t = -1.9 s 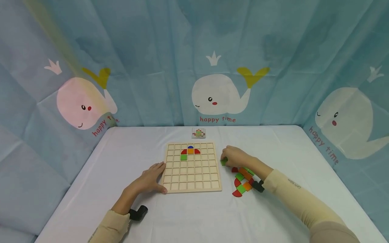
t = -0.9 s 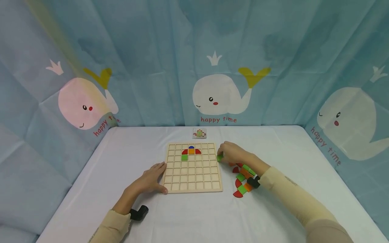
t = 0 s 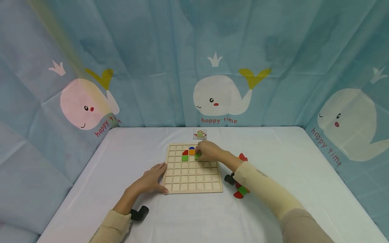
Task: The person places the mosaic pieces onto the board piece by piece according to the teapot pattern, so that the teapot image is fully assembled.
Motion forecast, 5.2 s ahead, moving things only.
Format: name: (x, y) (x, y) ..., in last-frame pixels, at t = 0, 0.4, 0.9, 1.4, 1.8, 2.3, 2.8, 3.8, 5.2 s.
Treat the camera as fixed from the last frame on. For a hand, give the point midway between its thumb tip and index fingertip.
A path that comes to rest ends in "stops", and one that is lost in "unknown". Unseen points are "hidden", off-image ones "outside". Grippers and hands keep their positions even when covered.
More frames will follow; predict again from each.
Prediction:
green square tile: hidden (230, 158) (230, 158) (230, 158) (230, 158) (230, 158) (230, 157) (230, 155) (205, 153)
right hand: (193, 158) (189, 159) (188, 160) (193, 153) (207, 151) (222, 156) (225, 158) (226, 157) (201, 155)

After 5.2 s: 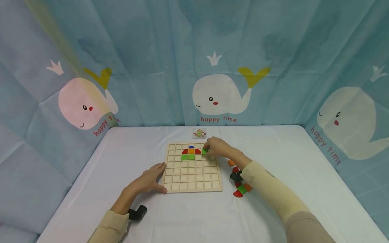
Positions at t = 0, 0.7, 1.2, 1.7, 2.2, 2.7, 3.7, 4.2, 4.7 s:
right hand: (201, 154) (194, 157) (195, 158) (199, 154) (222, 157) (237, 159) (227, 164) (226, 166) (220, 161)

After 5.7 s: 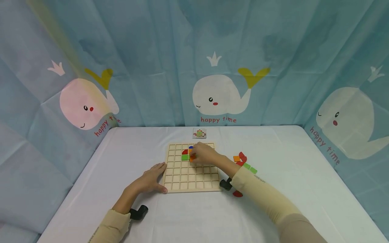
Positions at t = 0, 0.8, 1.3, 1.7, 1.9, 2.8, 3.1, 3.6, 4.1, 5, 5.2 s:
orange square tile: (191, 159) (184, 162) stops
right hand: (187, 161) (179, 166) (179, 167) (179, 167) (183, 164) (227, 160) (239, 165) (249, 172) stops

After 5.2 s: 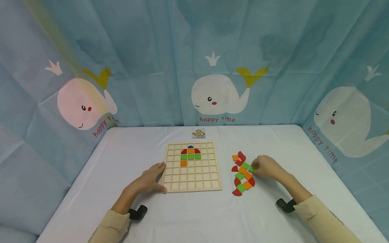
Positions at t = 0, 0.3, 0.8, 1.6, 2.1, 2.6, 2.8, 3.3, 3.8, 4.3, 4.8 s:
green square tile: (252, 168) (249, 166) (242, 162) (224, 159) (213, 158) (201, 157) (196, 158) (191, 161) stops
right hand: (249, 172) (247, 169) (238, 166) (221, 161) (210, 159) (197, 160) (193, 160) (187, 163) (188, 165) (191, 163) (211, 155)

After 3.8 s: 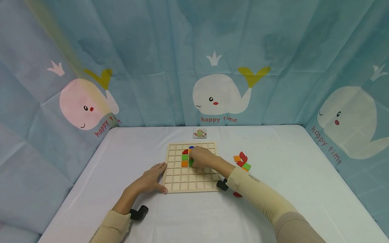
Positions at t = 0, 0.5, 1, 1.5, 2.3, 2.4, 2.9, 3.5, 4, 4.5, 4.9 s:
orange square tile: (237, 159) (237, 159) hidden hidden (237, 159) (237, 159) (236, 158) (227, 157) (211, 156) (199, 160) (198, 162)
right hand: (189, 165) (192, 163) (212, 156) (229, 156) (231, 161) (231, 161) (232, 160) (223, 158) (206, 159) (194, 163) (193, 165)

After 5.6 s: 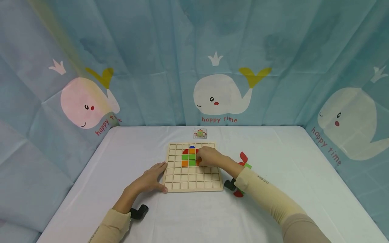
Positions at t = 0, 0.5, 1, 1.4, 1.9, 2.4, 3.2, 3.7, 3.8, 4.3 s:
green square tile: (248, 166) (248, 166) (248, 166) (248, 166) (248, 167) (248, 168) (248, 165) (238, 163) (236, 162) (224, 160)
right hand: (194, 165) (205, 158) (231, 160) (243, 166) (246, 169) (246, 171) (245, 168) (235, 166) (233, 165) (220, 162)

